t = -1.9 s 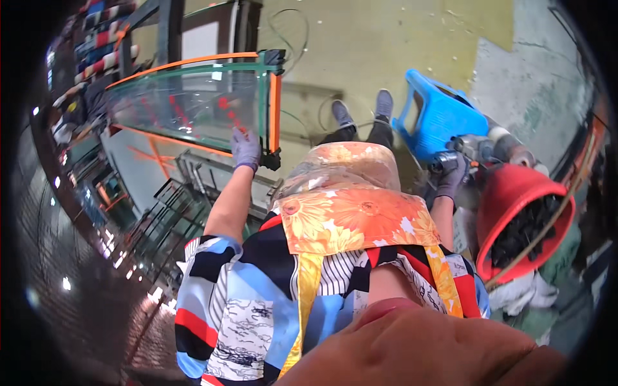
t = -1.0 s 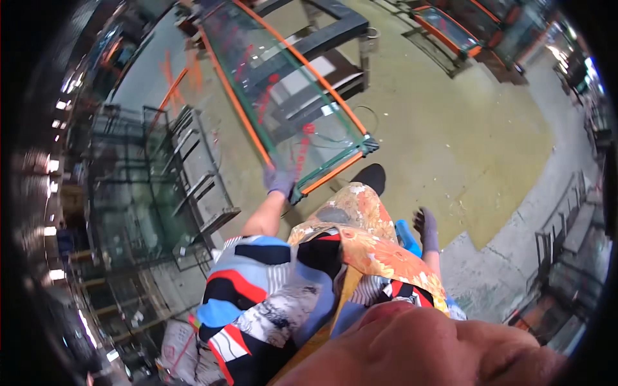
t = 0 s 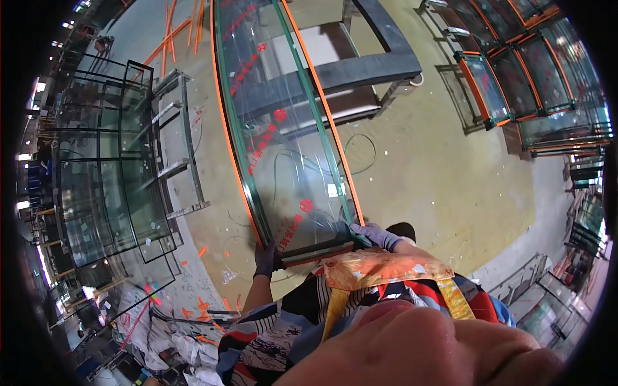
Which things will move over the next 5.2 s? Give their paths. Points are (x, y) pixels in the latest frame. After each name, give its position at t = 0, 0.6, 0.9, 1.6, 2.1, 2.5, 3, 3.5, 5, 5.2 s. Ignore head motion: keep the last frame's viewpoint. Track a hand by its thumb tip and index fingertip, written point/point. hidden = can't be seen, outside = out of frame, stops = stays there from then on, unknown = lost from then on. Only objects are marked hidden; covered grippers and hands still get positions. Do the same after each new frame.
long glass panel bundle with orange edge guards: (275, 121) (266, 144) (269, 145) (268, 150) (271, 145) (290, 133) (356, 88) (392, 69) (491, 71) (494, 77)
left hand: (275, 241)/(268, 239) (258, 241)/(254, 241) (255, 239)/(255, 243) (257, 239)/(256, 244) (257, 238)/(258, 246) (280, 240)/(281, 248) (378, 212)/(377, 215) (408, 162)/(408, 165) (541, 124)/(536, 124) (539, 127)/(535, 126)
right hand: (353, 227)/(355, 228) (344, 233)/(345, 241) (344, 235)/(342, 242) (343, 237)/(342, 242) (344, 235)/(339, 237) (376, 228)/(373, 230) (472, 188)/(464, 193) (487, 173)/(476, 173) (531, 137)/(526, 136) (530, 139)/(526, 137)

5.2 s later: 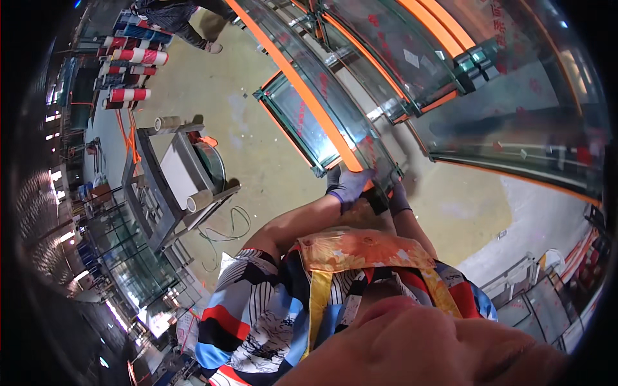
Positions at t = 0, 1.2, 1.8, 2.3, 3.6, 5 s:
long glass panel bundle with orange edge guards: (314, 92) (368, 74) outside stops
left hand: (372, 171)/(368, 170) (382, 146)/(383, 148) (293, 262)/(295, 261) (256, 275)/(258, 271) (205, 289)/(206, 285) (170, 286)/(168, 288)
right hand: (395, 172)/(387, 170) (440, 161)/(428, 156) (334, 176)/(337, 184) (260, 207)/(261, 203) (196, 258)/(200, 255) (167, 270)/(170, 267)

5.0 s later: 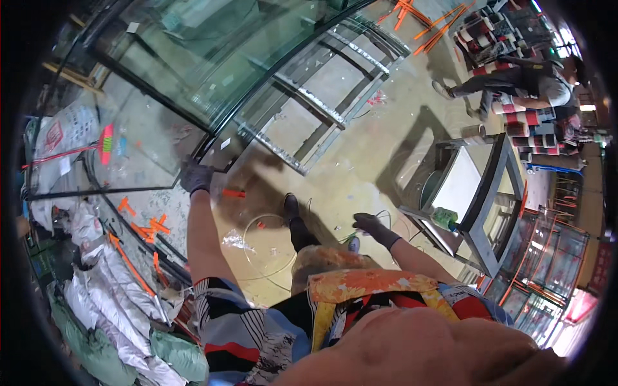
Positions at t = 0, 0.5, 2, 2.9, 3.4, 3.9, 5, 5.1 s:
long black-edged glass pane: (266, 68) (259, 84) (305, 135) (468, 228) (470, 248) (480, 281) (454, 259) (447, 263)
left hand: (211, 166)/(189, 155) (210, 162)/(203, 152) (246, 185)/(246, 194) (395, 276)/(392, 283) (417, 305)/(417, 312) (426, 330)/(423, 330) (406, 292)/(396, 300) (405, 289)/(396, 298)
right hand: (356, 217)/(352, 213) (253, 169)/(257, 170) (282, 189)/(284, 186) (452, 284)/(445, 277) (439, 294)/(437, 291) (469, 316)/(465, 304) (439, 300)/(433, 300) (435, 300)/(428, 300)

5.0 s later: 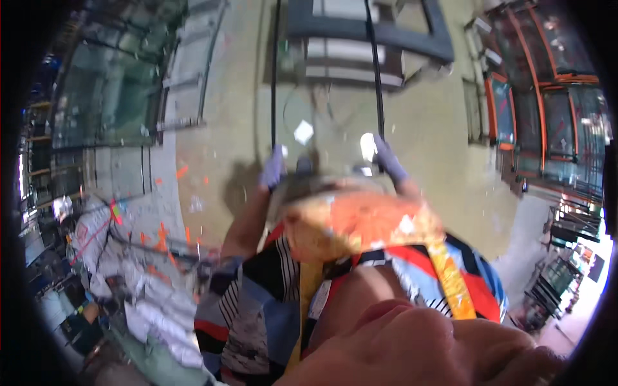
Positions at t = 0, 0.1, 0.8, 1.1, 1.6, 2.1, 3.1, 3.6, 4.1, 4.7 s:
long black-edged glass pane: (325, 72) (325, 83) (325, 110) (321, 114) (319, 71) (322, 53) (327, 45) (314, 52) (318, 69) (324, 47)
left hand: (282, 146)/(283, 163) (274, 143)/(277, 159) (288, 149)/(265, 134) (282, 149)/(260, 133) (280, 150)/(260, 136) (242, 150)/(244, 152) (228, 111)/(233, 111) (186, 127)/(186, 130) (227, 130)/(231, 132) (271, 138)/(271, 147)
right hand: (376, 138)/(375, 144) (372, 142)/(371, 149) (376, 143)/(371, 152) (371, 144)/(366, 153) (366, 144)/(365, 150) (320, 146)/(342, 132) (309, 150)/(337, 141) (263, 152)/(285, 147) (327, 173)/(345, 177) (361, 154)/(357, 159)

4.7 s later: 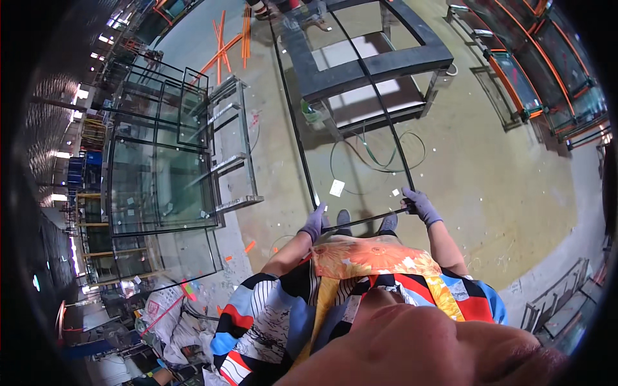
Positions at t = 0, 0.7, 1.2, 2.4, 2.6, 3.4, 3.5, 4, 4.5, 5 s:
long black-edged glass pane: (336, 106) (385, 97) (328, 117) (335, 117) (340, 114) (344, 114) (338, 113) (321, 85) (313, 65) (315, 62)
left hand: (323, 201)/(326, 209) (370, 184)/(375, 196) (343, 171)/(339, 146) (302, 200)/(307, 206) (296, 209)/(298, 214) (262, 231)/(263, 235) (265, 224)/(267, 228) (239, 159)/(242, 164) (249, 136)/(251, 140) (252, 112)/(255, 114)
right hand: (405, 188)/(404, 194) (458, 177)/(462, 186) (374, 199)/(373, 195) (410, 176)/(408, 185) (401, 180)/(412, 173) (359, 206)/(376, 185) (361, 209)/(378, 188) (332, 153)/(348, 135) (301, 104)/(319, 89) (305, 106)/(326, 92)

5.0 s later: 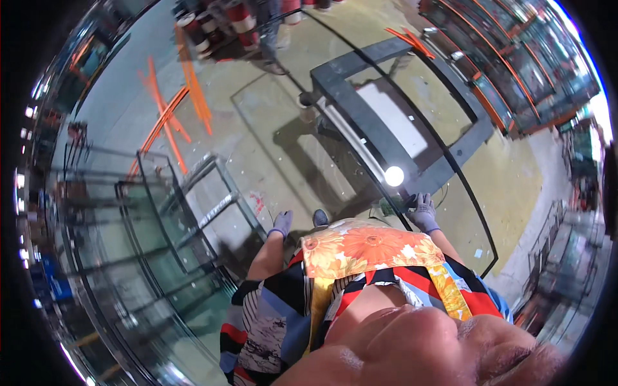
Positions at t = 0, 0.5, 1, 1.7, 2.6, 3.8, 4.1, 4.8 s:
long black-edged glass pane: (391, 150) (395, 137) stops
roll of clear protective film with red print: hidden hidden outside outside (342, 92) (344, 96) (343, 96) (294, 37)
left hand: (292, 213)/(292, 213) (286, 217)/(285, 217) (276, 229)/(277, 227) (303, 137)/(307, 138) (325, 111)/(329, 112) (326, 116)/(330, 117) (339, 114)/(344, 115) (277, 146)/(275, 148)
right hand: (407, 213)/(421, 192) (388, 183)/(403, 164) unknown

